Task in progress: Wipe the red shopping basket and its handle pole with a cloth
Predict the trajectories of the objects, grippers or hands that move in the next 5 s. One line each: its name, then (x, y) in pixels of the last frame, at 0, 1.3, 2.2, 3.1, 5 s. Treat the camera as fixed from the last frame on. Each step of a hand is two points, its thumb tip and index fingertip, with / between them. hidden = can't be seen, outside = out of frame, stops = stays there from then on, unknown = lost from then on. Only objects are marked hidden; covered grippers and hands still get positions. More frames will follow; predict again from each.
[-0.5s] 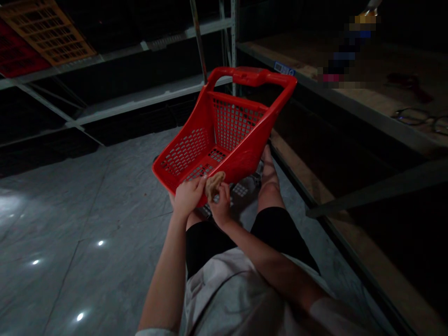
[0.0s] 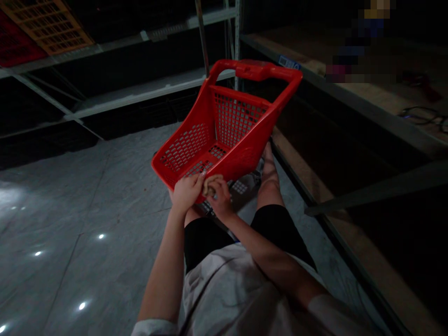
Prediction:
red plastic shopping basket cart: (223, 136) (217, 138) (213, 131) (203, 128) (198, 129)
beige cloth: (211, 185) (250, 141) (235, 177) (245, 167) (219, 193)
left hand: (204, 173)/(202, 184) (207, 174)/(206, 185) (201, 171)/(196, 178) (212, 172)/(209, 172) (216, 170)/(222, 169)
right hand: (214, 187)/(211, 180) (257, 142)/(255, 137) (229, 186)/(231, 179) (242, 176)/(243, 172) (215, 194)/(214, 191)

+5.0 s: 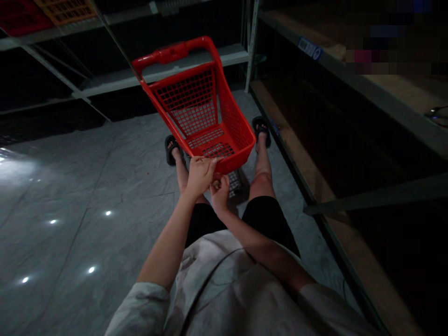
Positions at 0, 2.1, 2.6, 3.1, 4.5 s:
red plastic shopping basket cart: (199, 114) (190, 135) (192, 140) stops
beige cloth: (216, 183) (216, 206) (219, 199) (229, 198) hidden
left hand: (215, 158)/(221, 159) (195, 186)/(187, 197) (198, 190)/(192, 195) (203, 192)/(197, 197) (204, 195)/(200, 194)
right hand: (213, 183)/(212, 180) (214, 207)/(215, 209) (220, 199)/(220, 205) (233, 195)/(228, 204) unknown

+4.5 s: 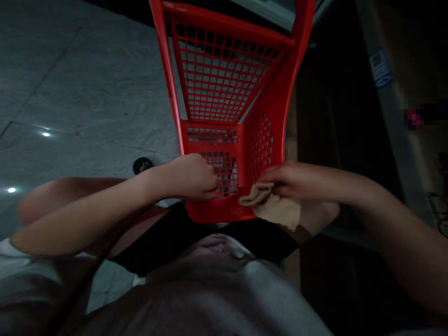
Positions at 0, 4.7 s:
red plastic shopping basket cart: (227, 117) (218, 127)
left hand: (217, 191)/(211, 186) (254, 113)/(251, 117)

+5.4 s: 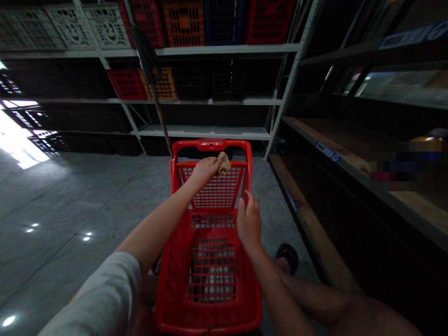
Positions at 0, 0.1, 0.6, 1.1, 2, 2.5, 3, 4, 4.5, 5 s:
red plastic shopping basket cart: (211, 231) (211, 231) (213, 230) (217, 222) (216, 219) (217, 216) (217, 220) (215, 219) stops
beige cloth: (223, 164) (202, 163) (222, 170) (226, 205) (230, 196) (224, 201) (214, 180) (214, 206) (228, 169) (210, 165)
left hand: (216, 168)/(219, 163) (196, 168)/(199, 159) (220, 164)/(226, 161) (229, 202)/(231, 203) (226, 193)/(230, 190) (218, 206)/(222, 202) (211, 180)/(214, 176) (209, 205)/(214, 202) (226, 172)/(229, 166) (203, 162)/(208, 157)
right hand: (243, 199)/(243, 191) (243, 200)/(243, 190) (241, 200)/(241, 191) (244, 200)/(244, 191) (244, 206)/(240, 194) (244, 206)/(238, 196) (242, 206)/(234, 197) (234, 206)/(231, 202) stops

